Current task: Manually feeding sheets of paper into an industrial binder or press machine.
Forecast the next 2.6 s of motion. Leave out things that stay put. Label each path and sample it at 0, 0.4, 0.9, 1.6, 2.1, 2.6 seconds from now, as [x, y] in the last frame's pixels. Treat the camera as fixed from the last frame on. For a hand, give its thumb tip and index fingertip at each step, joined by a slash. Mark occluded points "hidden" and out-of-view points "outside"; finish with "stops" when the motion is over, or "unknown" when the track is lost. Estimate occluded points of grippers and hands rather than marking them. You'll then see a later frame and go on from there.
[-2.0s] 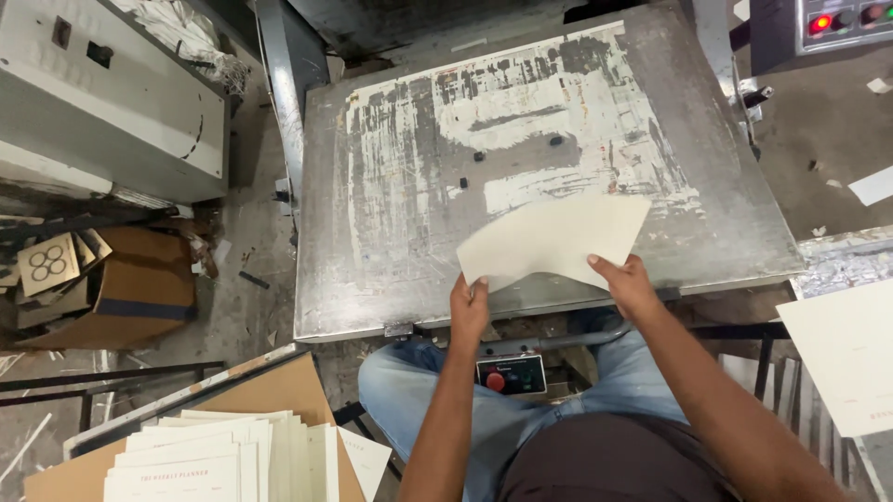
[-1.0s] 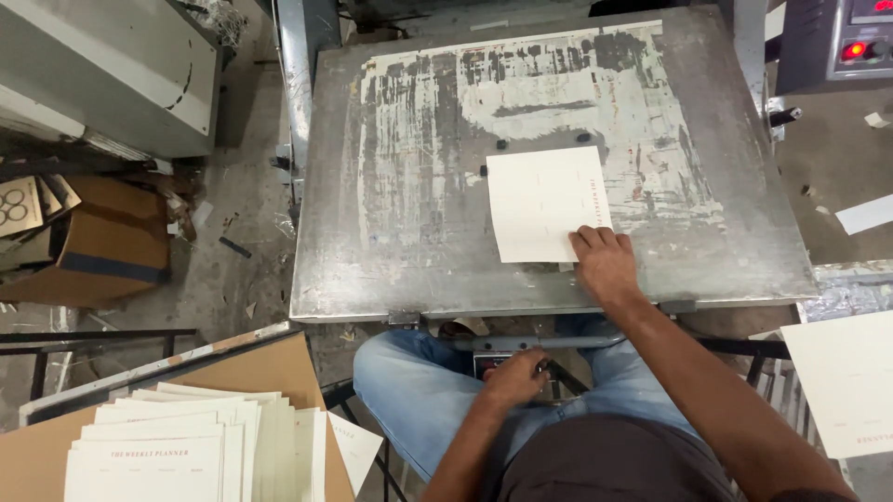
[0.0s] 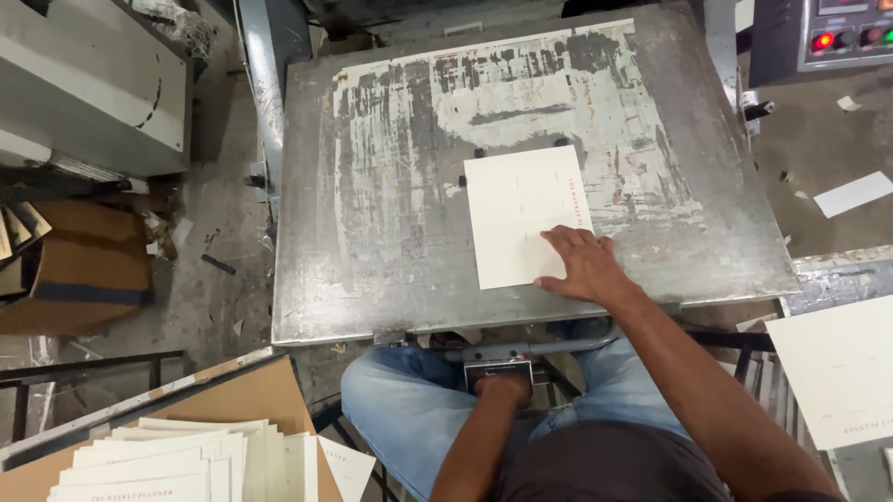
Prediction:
cream weekly planner sheet: [529, 218] [526, 219] [531, 221] [554, 154] hidden hidden
cream weekly planner sheet: [840, 371] [840, 371] [840, 371] [840, 371] [840, 371] [858, 408]
left hand: [526, 398]/[523, 382] [525, 409]/[517, 386] [524, 419]/[517, 407] [501, 389]/[506, 370] [510, 388]/[518, 364] [509, 397]/[515, 371]
right hand: [543, 282]/[550, 232] [569, 249]/[584, 215] [562, 254]/[578, 220] [605, 214]/[618, 187] [752, 401]/[809, 387] [780, 427]/[798, 411]

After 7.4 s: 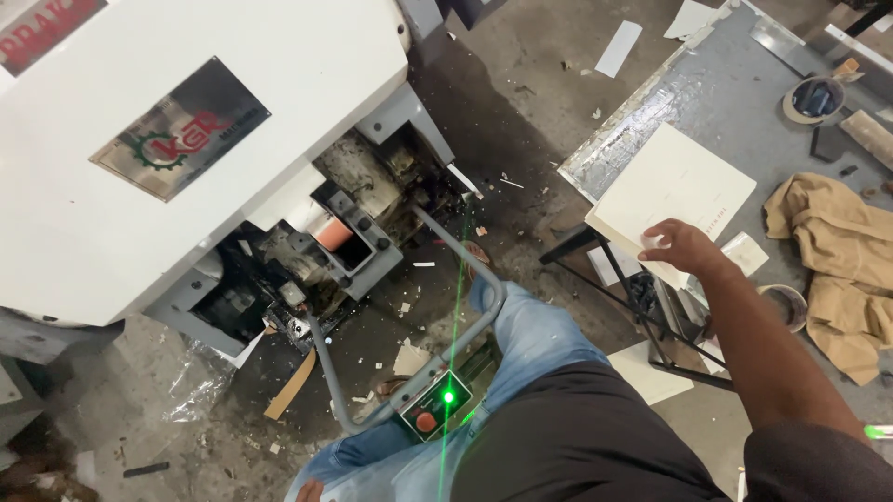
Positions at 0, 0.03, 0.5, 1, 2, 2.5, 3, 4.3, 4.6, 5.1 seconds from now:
cream weekly planner sheet: hidden hidden hidden [328, 261] outside outside stops
cream weekly planner sheet: [671, 202] [669, 201] [689, 197] [654, 122] [345, 250] [357, 254] [357, 262] hidden hidden hidden
cream weekly planner sheet: hidden hidden hidden [631, 225] [631, 225] [631, 225] [631, 225] [676, 210] [678, 213] [682, 202]
left hand: [331, 495]/[322, 476] [331, 495]/[322, 476] [348, 358]/[345, 339] [384, 307]/[374, 285] outside unknown
right hand: [640, 258]/[648, 234] [638, 257]/[646, 233] [680, 251]/[679, 245] [670, 151]/[672, 152] [410, 272]/[388, 264] [419, 281]/[389, 264] [411, 301]/[383, 264] [644, 267]/[651, 243] [644, 271]/[652, 244] [658, 256]/[666, 228]

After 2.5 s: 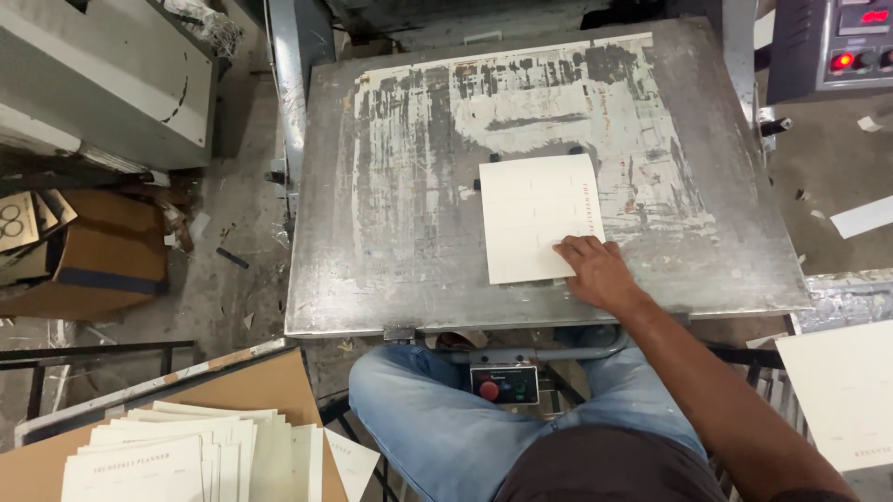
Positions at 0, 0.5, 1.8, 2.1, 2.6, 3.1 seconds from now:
cream weekly planner sheet: [541, 218] [540, 225] hidden hidden hidden [526, 207]
cream weekly planner sheet: [843, 395] [843, 395] [864, 408] [862, 412] [872, 406] [887, 355]
right hand: [571, 278]/[559, 246] [557, 289]/[557, 242] [765, 426]/[788, 412] [761, 429]/[788, 413] [784, 428]/[811, 411] [875, 377]/[874, 379]

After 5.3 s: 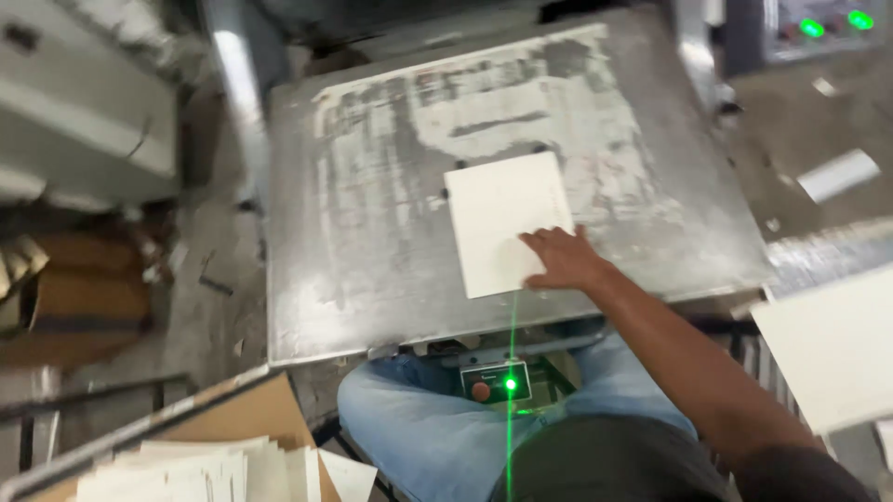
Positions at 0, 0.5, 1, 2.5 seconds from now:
cream weekly planner sheet: [511, 223] [522, 89] hidden [513, 202]
cream weekly planner sheet: [834, 349] [834, 349] [841, 363] [773, 162]
right hand: [530, 286]/[524, 234] [678, 270]/[694, 250] [753, 390]/[786, 373] [798, 251]/[794, 243]

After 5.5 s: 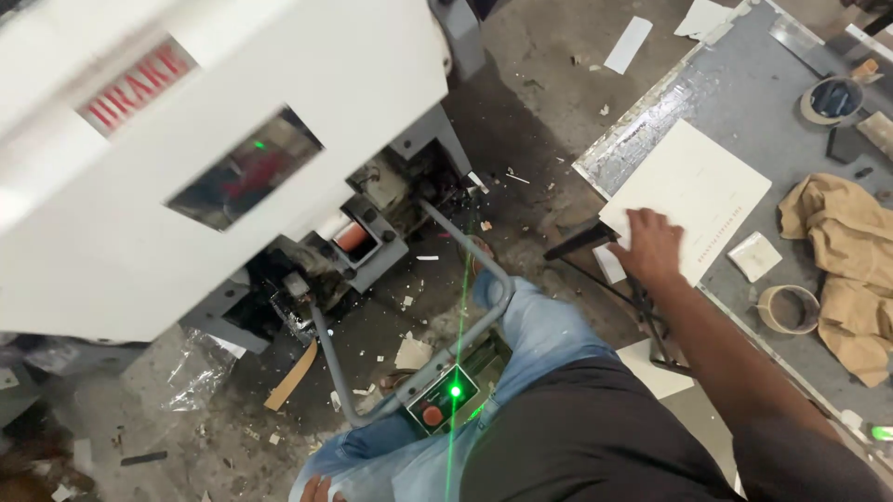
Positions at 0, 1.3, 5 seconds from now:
left hand: [334, 493]/[323, 480] [357, 351]/[354, 335] unknown
right hand: [609, 248]/[629, 212] [674, 247]/[669, 222] [636, 264]/[654, 231]

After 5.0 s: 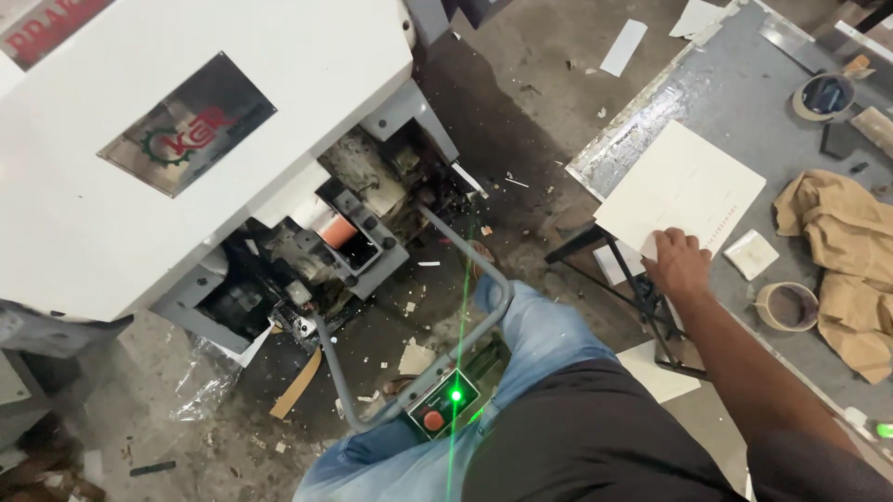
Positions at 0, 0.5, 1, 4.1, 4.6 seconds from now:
cream weekly planner sheet: [679, 197] [690, 191] [703, 152] hidden hidden
right hand: [642, 266]/[659, 233] [678, 255]/[675, 238] [710, 189]/[717, 194] [620, 253]/[632, 220] [667, 262]/[676, 230]

